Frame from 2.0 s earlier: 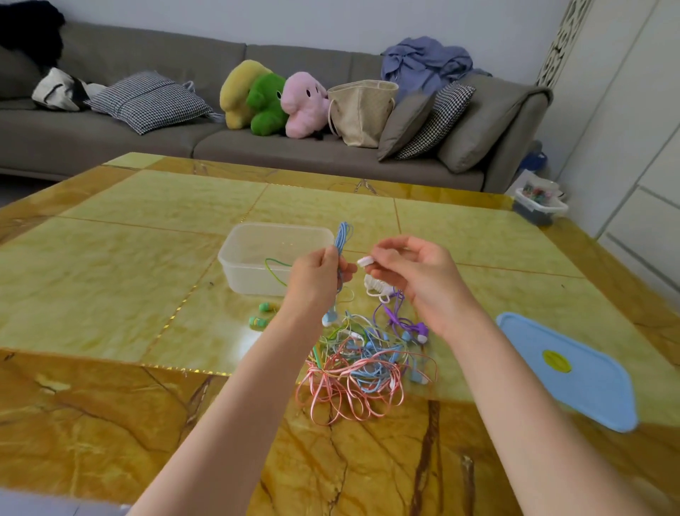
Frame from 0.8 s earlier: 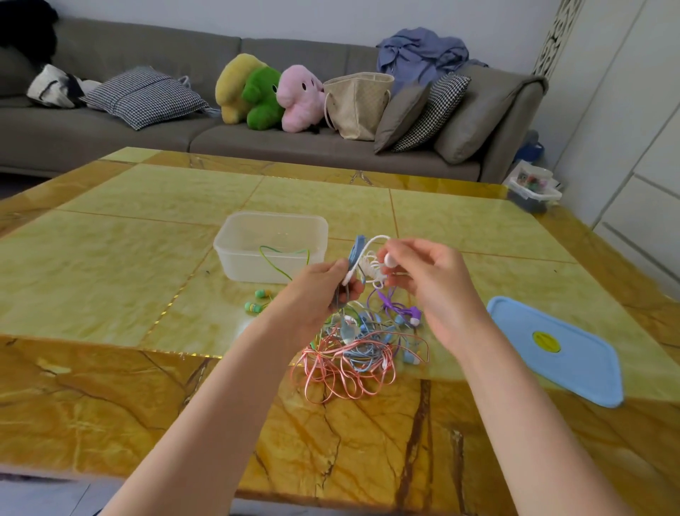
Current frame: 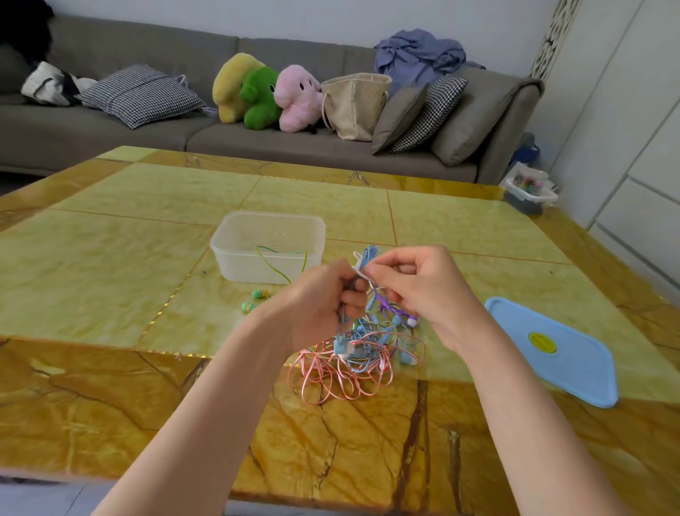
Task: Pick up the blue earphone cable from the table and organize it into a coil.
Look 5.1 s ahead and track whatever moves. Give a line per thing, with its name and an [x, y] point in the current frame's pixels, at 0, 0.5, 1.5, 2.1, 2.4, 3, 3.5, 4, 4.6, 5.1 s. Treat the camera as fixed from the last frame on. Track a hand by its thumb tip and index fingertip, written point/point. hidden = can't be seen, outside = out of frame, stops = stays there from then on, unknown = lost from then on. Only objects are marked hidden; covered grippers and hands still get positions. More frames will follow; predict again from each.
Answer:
blue earphone cable: [359, 276] [359, 271] [380, 297] [384, 284] [391, 282] [385, 280] [359, 288] [387, 293] [361, 244] [351, 250]
white cable tie with round ends: [363, 276] [365, 269] [377, 276] [379, 254] [384, 255] [375, 254] [357, 292] [377, 270] [351, 239] [337, 243]
left hand: [357, 280]/[359, 287] [358, 261]/[365, 276] [368, 284]/[375, 312] [375, 260]/[384, 286] [382, 258]/[395, 282] [377, 261]/[385, 285] [369, 271]/[374, 298] [383, 281]/[380, 283] [353, 233]/[356, 239] [349, 243]/[344, 245]
right hand: [362, 266]/[363, 271] [370, 281]/[368, 283] [380, 275]/[357, 266] [378, 263]/[380, 253] [381, 261]/[381, 257] [378, 263]/[380, 249] [368, 280]/[368, 270] [374, 261]/[379, 256] [403, 239]/[376, 244] [366, 273]/[367, 257]

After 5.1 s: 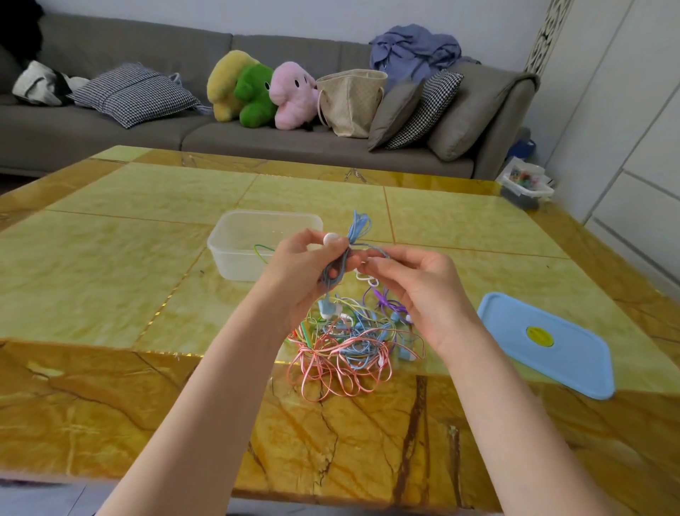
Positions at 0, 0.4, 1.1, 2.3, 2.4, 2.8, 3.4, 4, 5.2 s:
blue earphone cable: [348, 247] [360, 261] [358, 271] [374, 254] [372, 252] [378, 241] [372, 255] [351, 259] [253, 177]
white cable tie with round ends: [335, 240] [354, 261] [362, 254] [377, 252] [374, 250] [381, 255] [375, 251] [366, 246] [278, 166]
left hand: [347, 240]/[341, 243] [354, 260]/[354, 270] [361, 266]/[368, 260] [369, 255]/[375, 251] [367, 253]/[373, 249] [370, 255]/[381, 242] [361, 255]/[372, 249] [364, 260]/[366, 255] [237, 236]/[252, 231]
right hand: [364, 270]/[364, 253] [352, 266]/[376, 246] [358, 253]/[364, 244] [375, 253]/[376, 257] [374, 252]/[372, 253] [383, 242]/[378, 251] [372, 254]/[389, 243] [379, 249]/[372, 250] [283, 179]/[288, 172]

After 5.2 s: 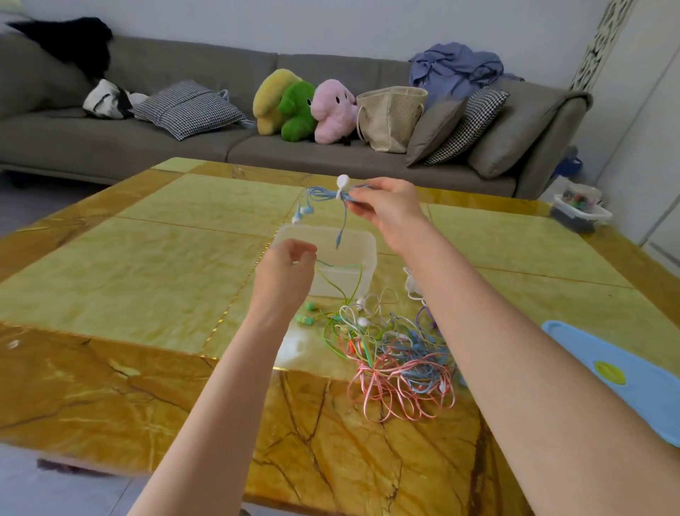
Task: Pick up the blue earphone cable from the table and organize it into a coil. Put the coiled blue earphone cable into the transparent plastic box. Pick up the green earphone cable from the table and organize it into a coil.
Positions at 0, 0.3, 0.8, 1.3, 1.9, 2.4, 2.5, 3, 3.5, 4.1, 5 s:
blue earphone cable: [329, 198] [334, 256] [324, 261] stops
white cable tie with round ends: [342, 185] [327, 254] [342, 259] [342, 259] [342, 259] [342, 259] [342, 259] [342, 259] [342, 259] hidden hidden
green earphone cable: [338, 298] [338, 298] [344, 303] [362, 184] [424, 277] [469, 253] [480, 253] [484, 259] [456, 266] [520, 259] [419, 266]
white earphone cable: [357, 314] [357, 314] [357, 314] [357, 314] [371, 310] [383, 307] [390, 306] [392, 298] [380, 300] [366, 302] [357, 322]
left hand: [304, 253]/[318, 248] [310, 262]/[318, 255] [318, 291]/[321, 302] [361, 237]/[373, 223] [400, 267]/[414, 263] [387, 272]/[391, 264] [379, 274]/[387, 259] [389, 267]/[399, 279] [403, 304]/[410, 295] [353, 243]/[343, 255] [373, 231]/[387, 257]
right hand: [348, 198]/[354, 192] [333, 242]/[335, 242] [352, 276]/[364, 274] [375, 99]/[377, 94] [415, 288]/[398, 260] [520, 233]/[524, 229] [538, 234]/[540, 230] [518, 246]/[516, 249] [464, 251]/[468, 252] [552, 223]/[563, 229] [419, 294]/[420, 262]

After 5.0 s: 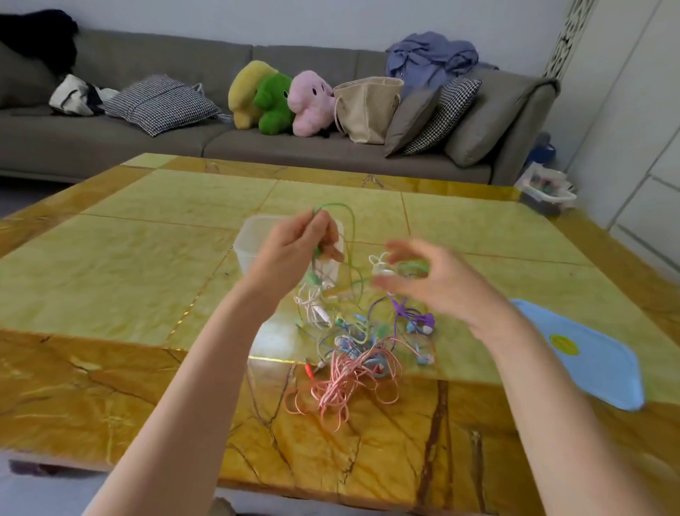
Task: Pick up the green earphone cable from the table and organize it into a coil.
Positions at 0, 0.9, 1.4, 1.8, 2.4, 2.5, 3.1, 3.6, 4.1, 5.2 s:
green earphone cable: [354, 243] [381, 251] [395, 194] [431, 184] [379, 261] [394, 254] [450, 220] [372, 278] [467, 220] [431, 236]
white earphone cable: [314, 305] [358, 308] [346, 319] [312, 287] [307, 332] [307, 332] [307, 332] [307, 332] [313, 319] [312, 272]
left hand: [326, 215]/[338, 240] [309, 244]/[330, 241] [371, 242]/[376, 247] [296, 190]/[305, 202] [359, 255]/[362, 280] [366, 261]/[368, 282] [326, 230]/[346, 227] [362, 245]/[370, 236] [331, 280]/[344, 286] [330, 242]/[313, 247]
right hand: [369, 274]/[375, 244] [389, 243]/[392, 246] [395, 198]/[398, 185] [466, 180]/[473, 173] [356, 264]/[358, 257] [376, 254]/[385, 268] [448, 203]/[432, 215] [342, 269]/[352, 287] [505, 193]/[490, 190] [439, 224]/[432, 243]

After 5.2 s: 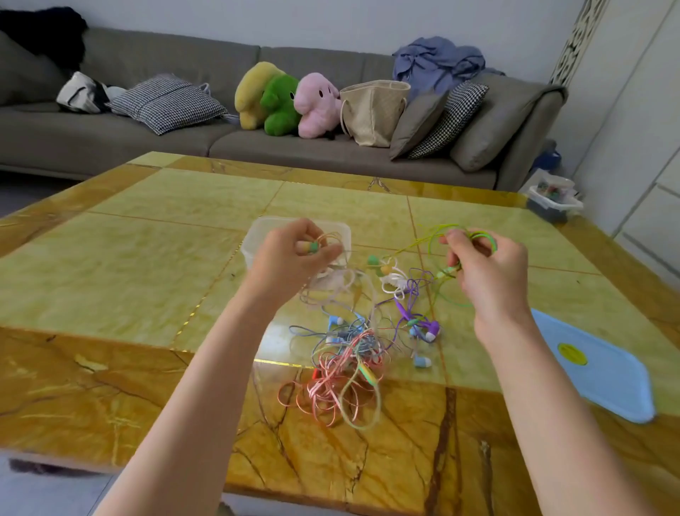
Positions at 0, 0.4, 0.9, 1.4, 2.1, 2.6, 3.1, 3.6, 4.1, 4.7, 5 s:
green earphone cable: [443, 243] [417, 266] [417, 247] [436, 263] [433, 231] [446, 262] [432, 216] [439, 232] [358, 219] [376, 227] [418, 240]
white earphone cable: [330, 279] [326, 330] stops
left hand: [341, 247]/[324, 251] [309, 276]/[311, 260] [382, 292]/[380, 270] [343, 268]/[337, 268] [388, 236]/[397, 240] [292, 221]/[285, 256] [376, 210]/[389, 206] [377, 226]/[384, 247] [308, 201]/[322, 216] [338, 199]/[350, 217] [410, 232]/[407, 257]
right hand: [451, 231]/[444, 249] [411, 253]/[411, 268] [420, 228]/[415, 239] [439, 234]/[434, 248] [431, 213]/[432, 208] [506, 200]/[478, 224] [452, 187]/[400, 184] [493, 198]/[437, 214] [454, 259]/[431, 229] [440, 275]/[443, 253] [415, 239]/[407, 242]

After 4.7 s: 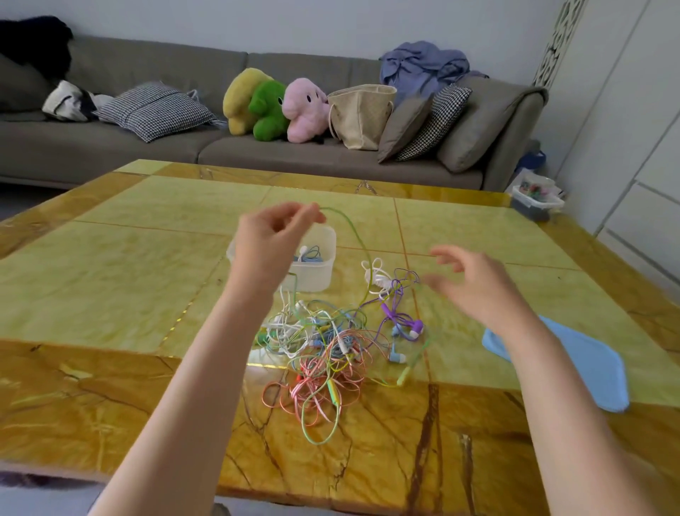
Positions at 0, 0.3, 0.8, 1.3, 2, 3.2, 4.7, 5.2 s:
green earphone cable: [353, 229] [393, 241] [400, 228] [445, 235] [395, 261] [392, 262] [379, 274] [389, 298]
left hand: [316, 203]/[327, 219] [386, 233]/[383, 257] [359, 183]/[370, 210] [400, 229]/[396, 262] [362, 248]/[386, 242] [381, 260]/[402, 246] [384, 253]/[409, 255] [411, 266]/[458, 286]
right hand: [420, 274]/[423, 253] [391, 239]/[383, 243] [402, 283]/[401, 252] [426, 204]/[406, 216] [386, 341]/[359, 262] [416, 235]/[407, 247] [385, 263]/[385, 274] [416, 262]/[419, 266]

